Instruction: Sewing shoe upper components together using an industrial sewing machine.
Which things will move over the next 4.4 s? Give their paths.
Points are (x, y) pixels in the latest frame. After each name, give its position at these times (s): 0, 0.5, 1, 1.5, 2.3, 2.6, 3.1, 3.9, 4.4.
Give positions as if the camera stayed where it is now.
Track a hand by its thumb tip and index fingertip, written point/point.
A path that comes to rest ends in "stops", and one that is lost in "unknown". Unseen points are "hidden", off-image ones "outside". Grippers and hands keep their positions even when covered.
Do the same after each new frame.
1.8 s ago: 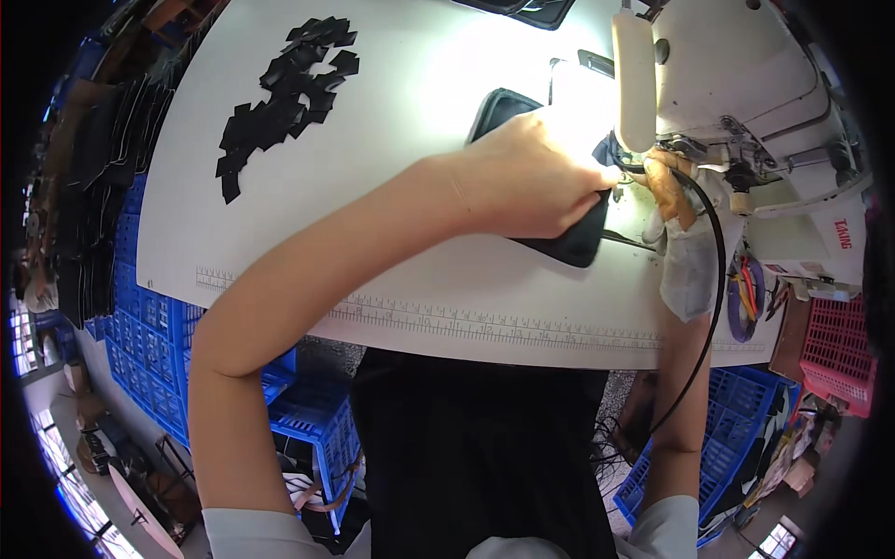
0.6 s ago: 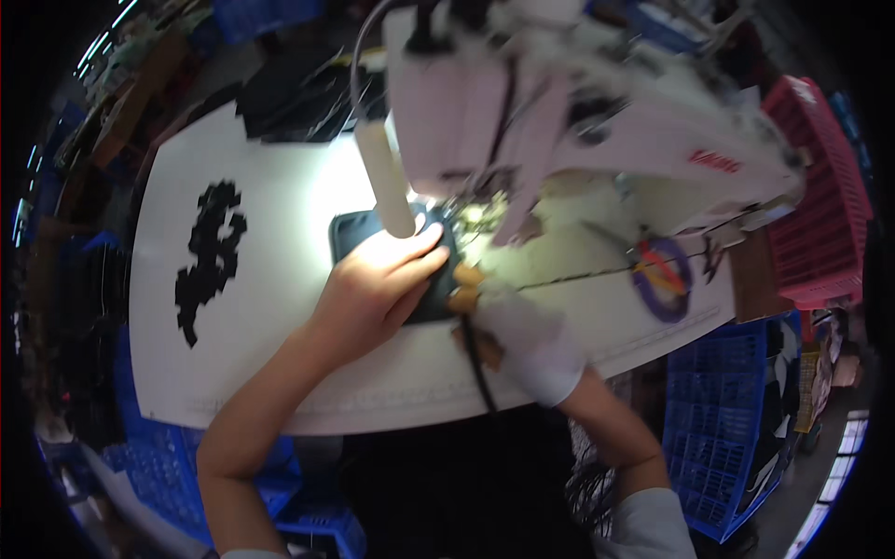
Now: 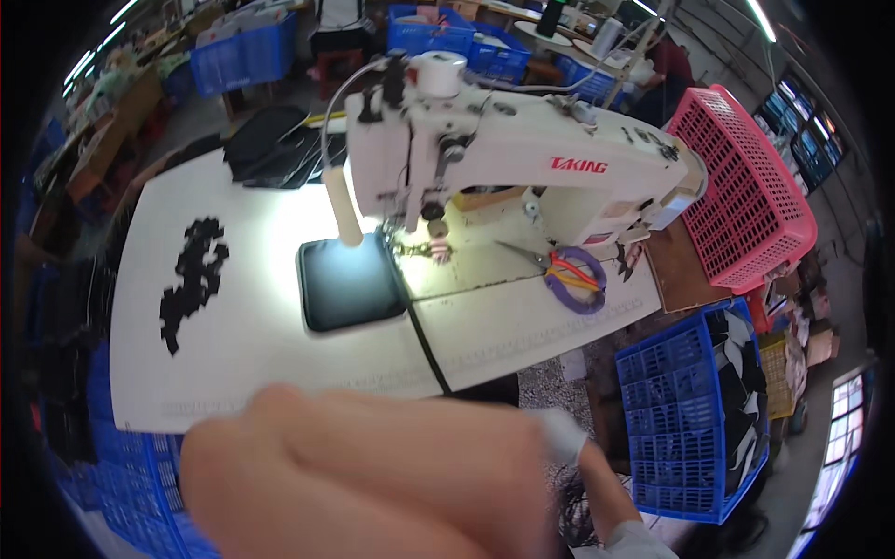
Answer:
black piping cord: (429, 356) (424, 384) (490, 322) (428, 369) (425, 353) (403, 371) (408, 372) (428, 353) (422, 362)
purple-handled scissors: (564, 273) (564, 273) (564, 273) (564, 273) (560, 276) (520, 297) (481, 304) stops
left hand: (482, 461)/(477, 490) outside outside (444, 486)/(462, 475) (406, 297)/(367, 287) (392, 295)/(380, 288) (396, 302)/(383, 291) (404, 291)/(395, 284) (400, 298)/(394, 292)
right hand: (516, 436)/(512, 427) (508, 493)/(498, 480) (637, 423)/(627, 420) (590, 387)/(584, 377) (576, 290)/(579, 263) (534, 306)/(541, 293) (482, 313)/(502, 324) (474, 302)/(480, 303) (483, 312)/(492, 314)

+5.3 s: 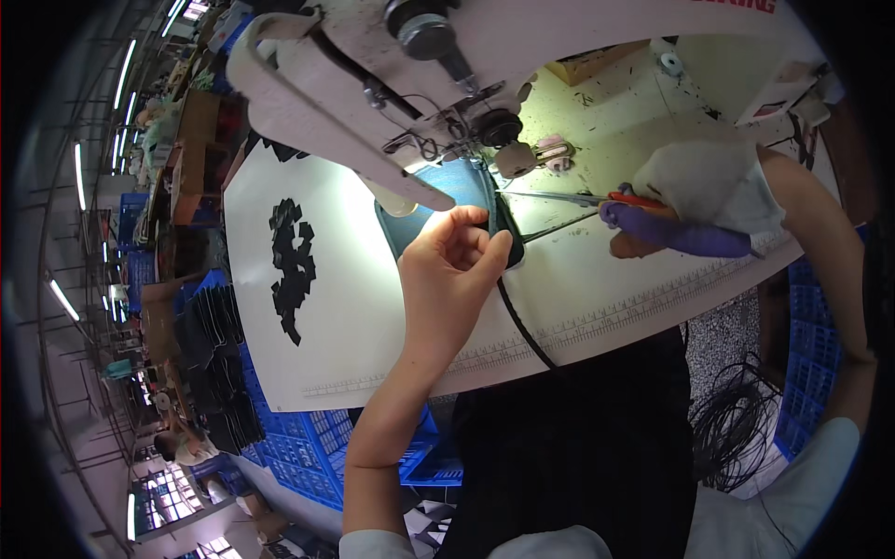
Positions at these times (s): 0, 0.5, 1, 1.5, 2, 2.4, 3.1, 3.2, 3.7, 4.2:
black piping cord: (520, 324) (515, 328) (499, 332) (446, 370) (446, 366) (455, 371) (374, 346) (380, 346) (379, 352) (366, 348)
purple-handled scissors: (626, 210) (611, 198) (615, 192) (643, 224) (625, 227) (625, 226) (644, 211) (642, 208) (639, 211) (637, 214)
small black fabric tab: hidden hidden hidden hidden hidden hidden hidden hidden (301, 226) (318, 213)
left hand: (497, 240)/(489, 221) (500, 245)/(487, 213) (496, 247)/(491, 218) (474, 254)/(509, 219) (476, 259)/(514, 228) (482, 259)/(516, 229) (297, 221)/(297, 223) (301, 224)/(299, 224) (316, 233)/(314, 229) (319, 224)/(320, 231)
right hand: (628, 238)/(687, 235) (619, 201)/(674, 190) (626, 200)/(674, 195) (630, 239)/(661, 251) (625, 244)/(650, 252) (630, 239)/(664, 241) (639, 232)/(670, 226) (639, 231)/(671, 224) unknown

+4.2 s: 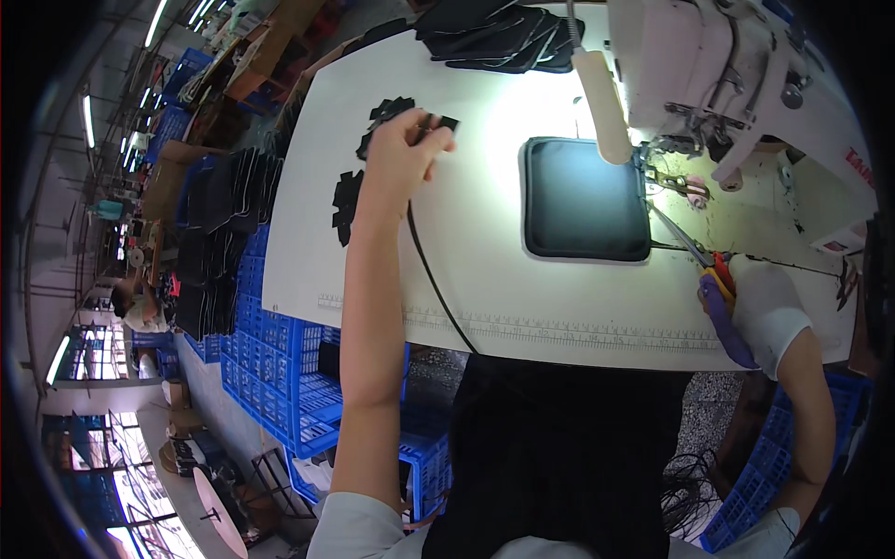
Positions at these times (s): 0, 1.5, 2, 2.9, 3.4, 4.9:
black piping cord: (431, 279) (547, 315) (561, 318) (563, 330) (567, 348) (526, 322)
purple-handled scissors: (712, 274) (704, 284) (706, 281) (706, 284) (704, 281) (725, 253)
small black fabric tab: (446, 124) (609, 170) (615, 168) (622, 181) (636, 190) (634, 168)
left hand: (441, 135)/(436, 143) (617, 192)/(596, 192) (624, 192)/(608, 193) (614, 202)/(610, 203) (618, 238)/(637, 212) (611, 219)/(644, 199)
right hand: (722, 290)/(739, 292) (708, 306)/(729, 317) (700, 307)/(724, 324) (696, 303)/(724, 346) (705, 296)/(721, 330) (727, 259)/(755, 302)

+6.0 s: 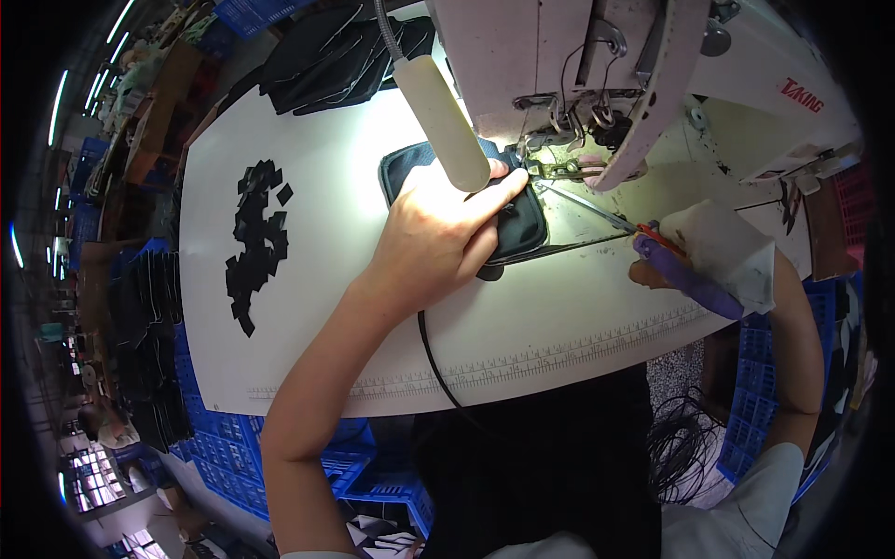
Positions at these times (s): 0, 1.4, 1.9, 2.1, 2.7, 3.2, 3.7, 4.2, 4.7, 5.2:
black rounded square fabric panel: (467, 200) (441, 158) (429, 215) (420, 260) (411, 286) (424, 331) (326, 265) (453, 324) (483, 351) (502, 352)
black piping cord: (432, 363) (431, 350) (411, 383) (444, 400) (481, 398) (619, 274) (622, 232) (625, 252) (601, 270) (602, 267)
purple-handled scissors: (650, 245) (713, 253) (750, 219) stops
left hand: (482, 229)/(514, 180) (451, 204)/(476, 167) (441, 247)/(469, 211) (451, 309)/(477, 278) (492, 326)/(527, 328) (463, 388)/(445, 294) (292, 308)/(303, 280) (458, 336)/(412, 249) (446, 325)/(411, 270) (436, 328)/(434, 300)
right hand: (649, 261)/(684, 285) (703, 258)/(721, 267) (765, 218)/(765, 198) (650, 298)/(641, 273) (506, 462)/(511, 433) (602, 351)/(595, 335) (617, 316)/(601, 282) (620, 311)/(607, 287) (581, 312)/(571, 290) (594, 305)/(577, 280)

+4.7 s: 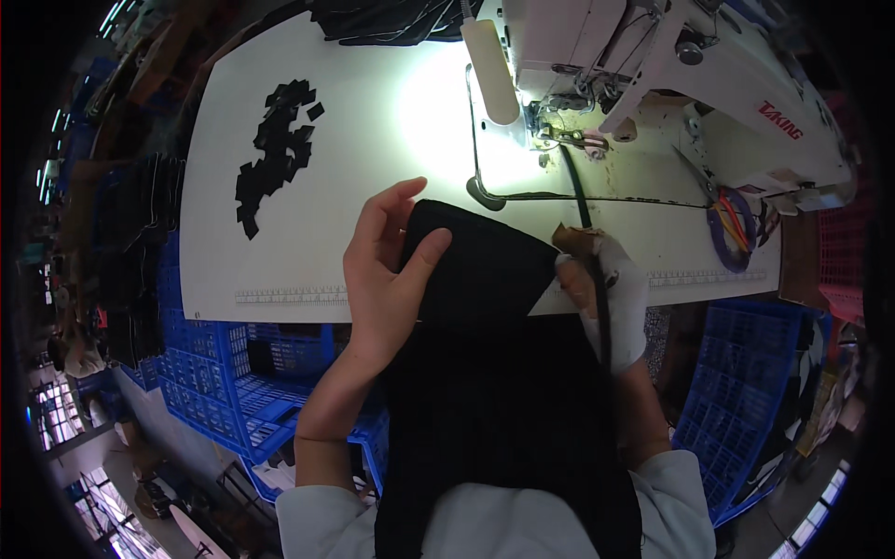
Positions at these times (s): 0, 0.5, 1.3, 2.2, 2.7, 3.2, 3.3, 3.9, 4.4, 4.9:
black rounded square fabric panel: (478, 268) (494, 272) (414, 198) (415, 211) (475, 291) (477, 280) (472, 279) outside outside outside
black piping cord: (587, 224) (588, 224) (520, 251) (481, 233) (565, 263) (577, 243) (573, 246) (620, 232) (635, 230) (648, 206)
stack of piped black panels: (385, 17) (385, 17) (385, 17) (385, 17) (385, 17) (385, 17) (385, 17) (385, 17) (458, 3) (444, 3)
left hand: (450, 240)/(429, 188) (444, 238)/(445, 215) (378, 131)/(389, 135) (389, 152)/(403, 141) (482, 257)/(504, 226) (419, 259)/(421, 234) (417, 249)/(424, 231) (353, 8)/(332, 20) outside outside
right hand: (565, 255)/(559, 237) (576, 255)/(564, 231) (523, 307)/(513, 285) (494, 287)/(472, 260) (538, 266)/(536, 242) (549, 269)/(545, 228) (547, 268)/(546, 228) (604, 278)/(600, 272) (627, 280)/(608, 276) (640, 265)/(623, 279)

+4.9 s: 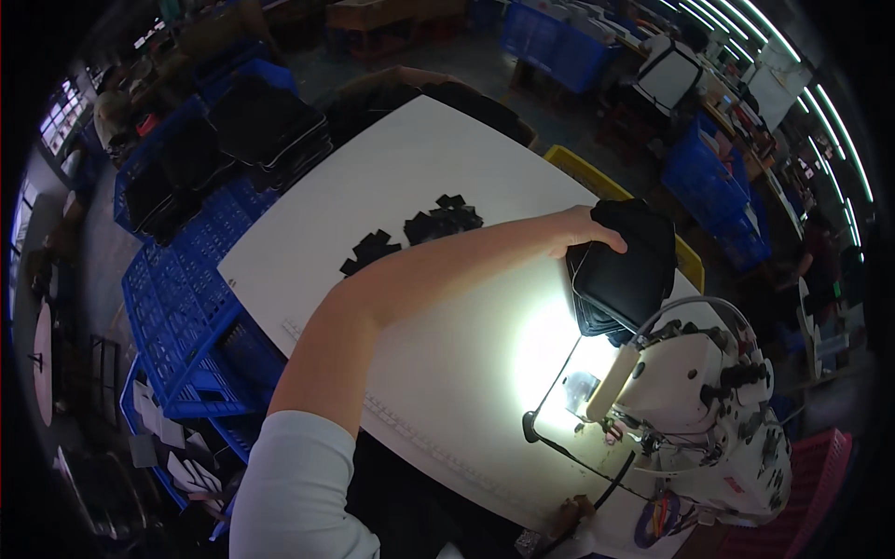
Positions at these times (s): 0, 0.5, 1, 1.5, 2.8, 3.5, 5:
black rounded square fabric panel: (625, 256) (511, 90) hidden hidden hidden hidden hidden
black piping cord: (615, 482) (621, 482) (615, 491) (619, 479) (628, 470) (617, 481) (639, 467)
stack of piped black panels: (620, 274) (510, 101) hidden hidden hidden hidden hidden
black rounded square fabric panel: (620, 288) (620, 288) (620, 288) (581, 285) hidden hidden hidden
stack of white-edged black panels: (151, 189) (151, 189) (151, 189) (151, 189) (169, 188) (176, 217) (425, 159)
left hand: (622, 251)/(616, 232) (496, 83)/(482, 86) (549, 185)/(553, 164) (587, 264)/(589, 240) (156, 194)/(157, 201) (156, 237)/(168, 229) (165, 206)/(170, 212)
right hand: (583, 514)/(566, 517) (602, 496)/(584, 499) (586, 516)/(574, 507) (593, 485)/(581, 482) (607, 477)/(607, 465) (592, 490)/(595, 480) (606, 487)/(600, 480)

